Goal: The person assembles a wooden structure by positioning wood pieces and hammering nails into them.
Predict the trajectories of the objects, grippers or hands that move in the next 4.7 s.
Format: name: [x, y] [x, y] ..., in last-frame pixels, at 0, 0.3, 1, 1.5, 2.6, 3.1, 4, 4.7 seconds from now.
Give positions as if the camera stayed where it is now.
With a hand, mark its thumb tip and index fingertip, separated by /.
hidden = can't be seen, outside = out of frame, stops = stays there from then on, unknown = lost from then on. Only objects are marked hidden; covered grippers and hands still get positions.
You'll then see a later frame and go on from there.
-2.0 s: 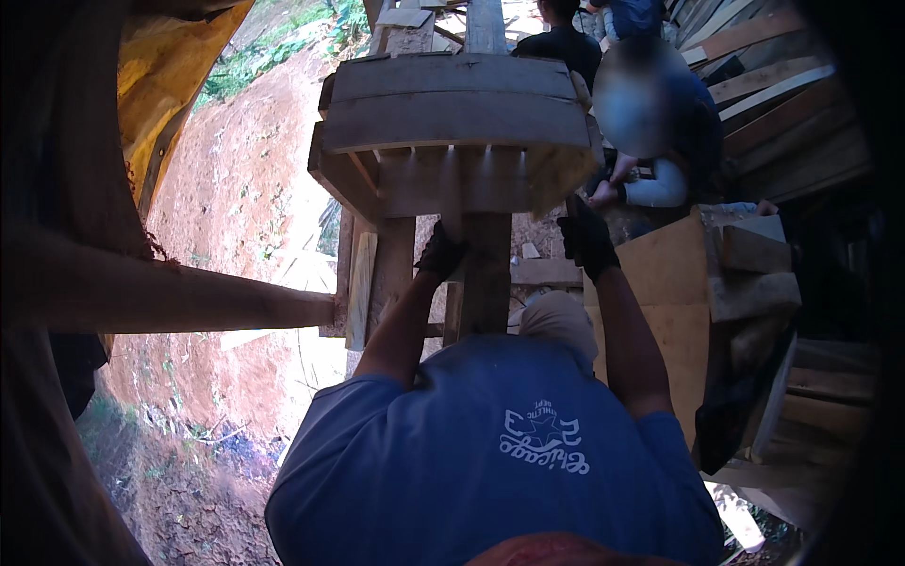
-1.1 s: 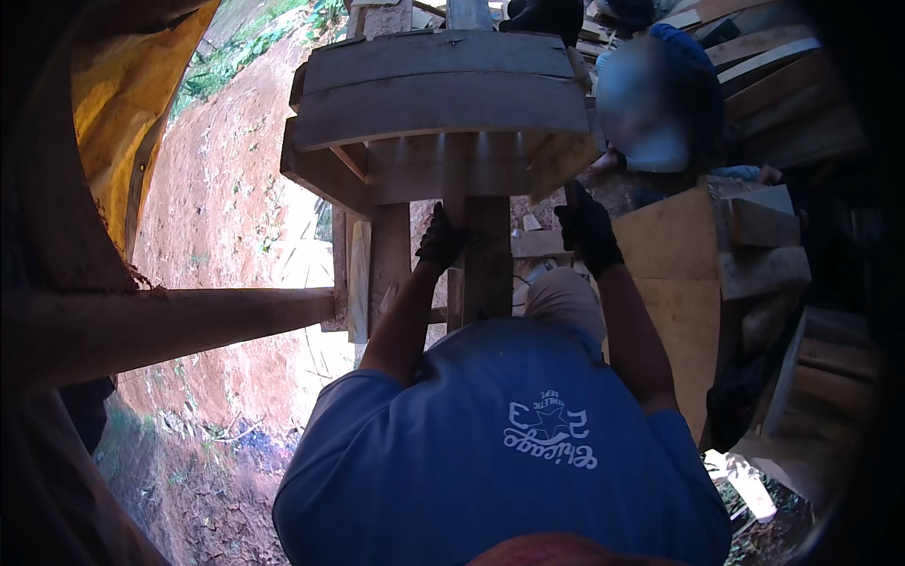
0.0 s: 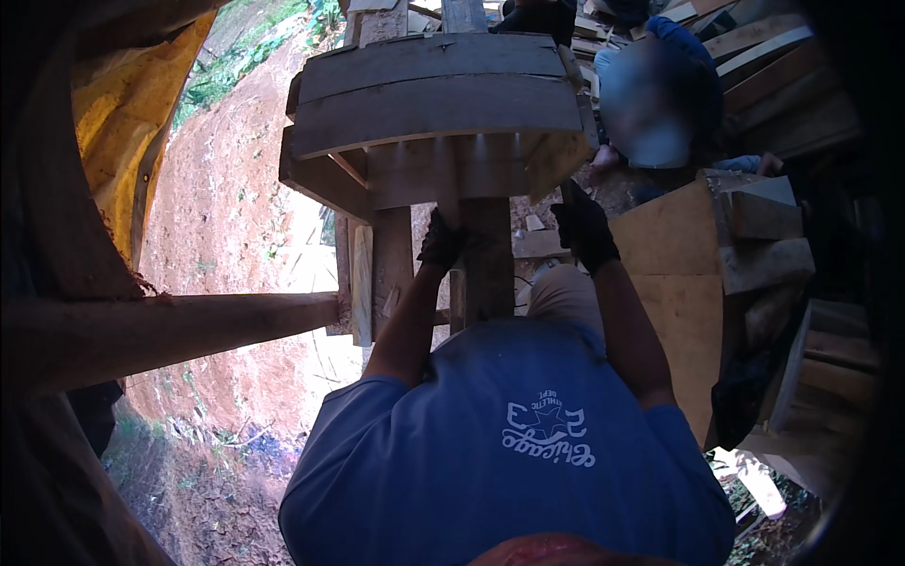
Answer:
claw hammer with wooden handle: [566, 188] [566, 187] [564, 187] [568, 204] [554, 219] [557, 215] [559, 223] [607, 303]
right hand: [555, 209]/[560, 180] [556, 208]/[561, 179] [553, 209]/[559, 181] [562, 232]/[567, 206] [544, 249]/[547, 228] [546, 243]/[549, 224] [550, 252]/[553, 227] [596, 331]/[601, 312]

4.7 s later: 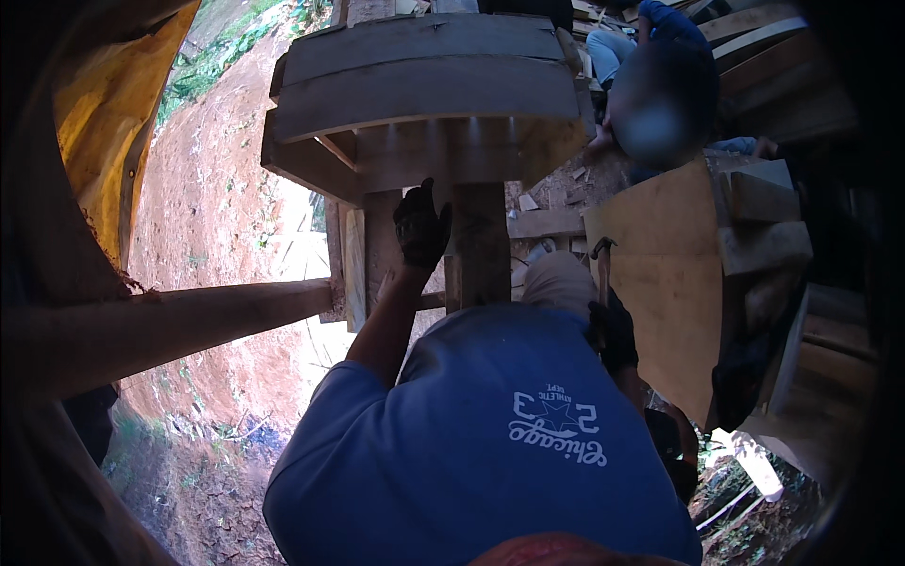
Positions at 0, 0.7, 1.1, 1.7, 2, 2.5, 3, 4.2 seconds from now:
claw hammer with wooden handle: [604, 280] [608, 298] [606, 303] [599, 309] [596, 280] [557, 238] [489, 252] [485, 258]
left hand: [453, 209]/[434, 184] [474, 213]/[468, 211] [472, 208]/[469, 207] [484, 203]/[488, 194] [441, 215]/[445, 204] [415, 198]/[422, 194] [405, 195]/[407, 180] [425, 120]/[422, 115]
right hand: [593, 309]/[598, 290] [591, 323]/[596, 315] [591, 329]/[594, 316] [591, 330]/[596, 316] [590, 308]/[593, 289] [559, 283]/[568, 248] [496, 297]/[505, 261] [483, 302]/[491, 289]

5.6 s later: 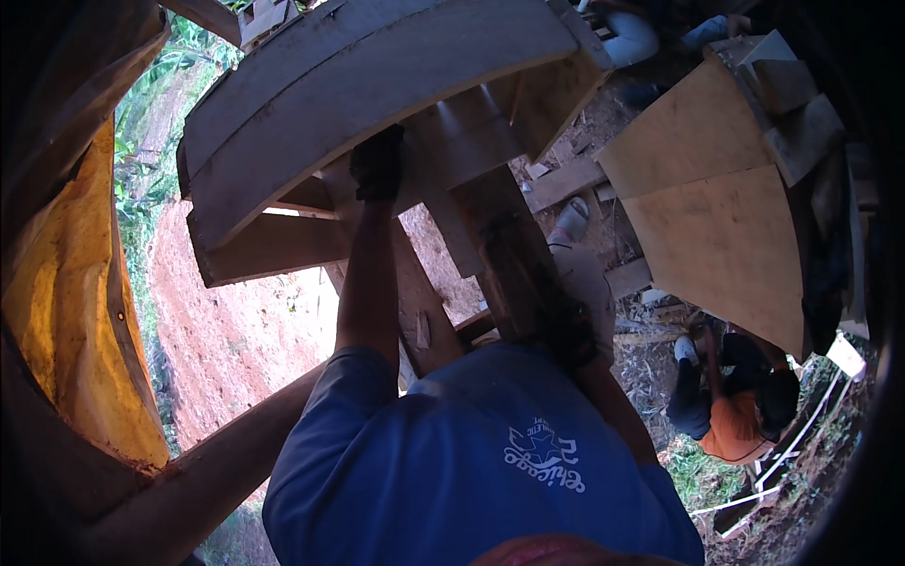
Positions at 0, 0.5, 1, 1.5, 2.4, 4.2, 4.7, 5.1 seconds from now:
claw hammer with wooden handle: [526, 266] [525, 265] [528, 250] [522, 244] stops
left hand: [398, 135]/[393, 132] [400, 140]/[398, 135] [405, 135]/[400, 135] [405, 132]/[400, 133] [357, 152]/[359, 139] [390, 128]/[381, 126] [378, 134]/[362, 129] [388, 133]/[371, 129]
right hand: [539, 314]/[540, 276] [539, 314]/[539, 277] [543, 300]/[549, 281] [466, 260]/[478, 219] [467, 253]/[462, 230] [456, 265]/[475, 221] [450, 282]/[469, 232] [454, 265]/[472, 222]

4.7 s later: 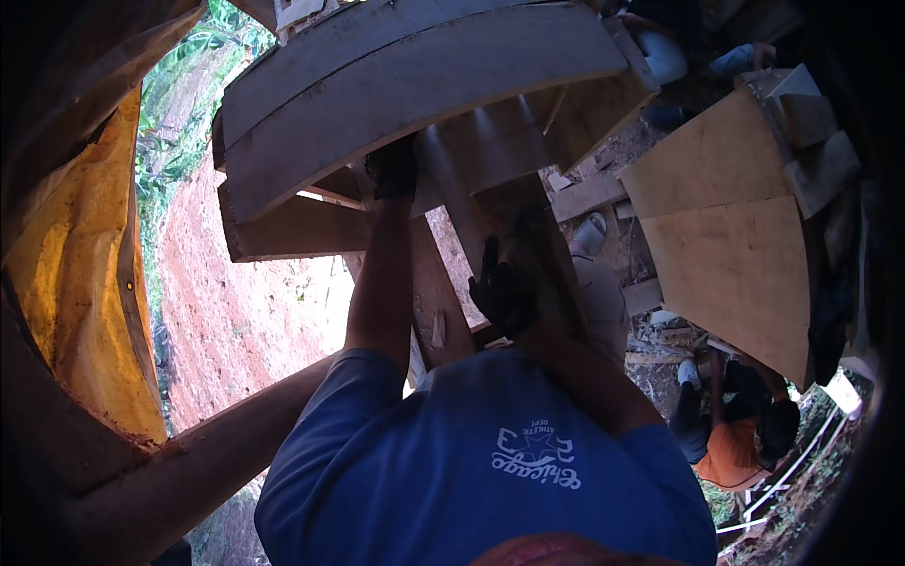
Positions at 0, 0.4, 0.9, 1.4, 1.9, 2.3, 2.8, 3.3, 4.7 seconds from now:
claw hammer with wooden handle: [547, 255] [547, 255] [547, 255] [547, 255] [547, 255] [547, 255] [547, 255] [536, 258] [464, 156]
left hand: [412, 129]/[395, 123] [421, 130]/[405, 124] [431, 128]/[411, 121] unknown
right hand: [470, 283]/[494, 236] [475, 267]/[498, 226] [472, 268]/[497, 224] [475, 262]/[499, 226] [472, 266]/[500, 223] [468, 276]/[507, 227] [571, 295]/[586, 273] [553, 279]/[553, 256] [487, 184]/[485, 156]

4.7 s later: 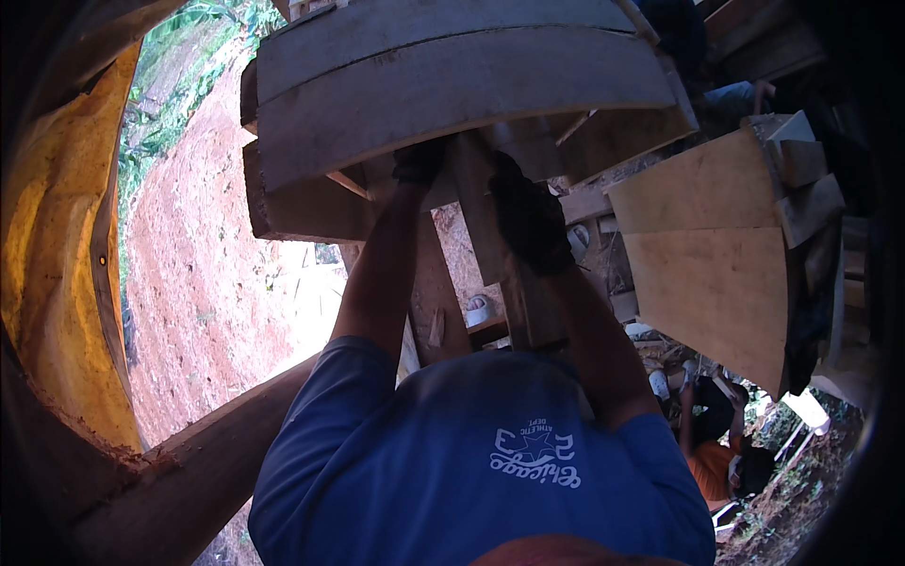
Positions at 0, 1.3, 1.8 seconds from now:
left hand: [448, 128]/[435, 115] [463, 140]/[437, 126] [466, 153]/[425, 123]

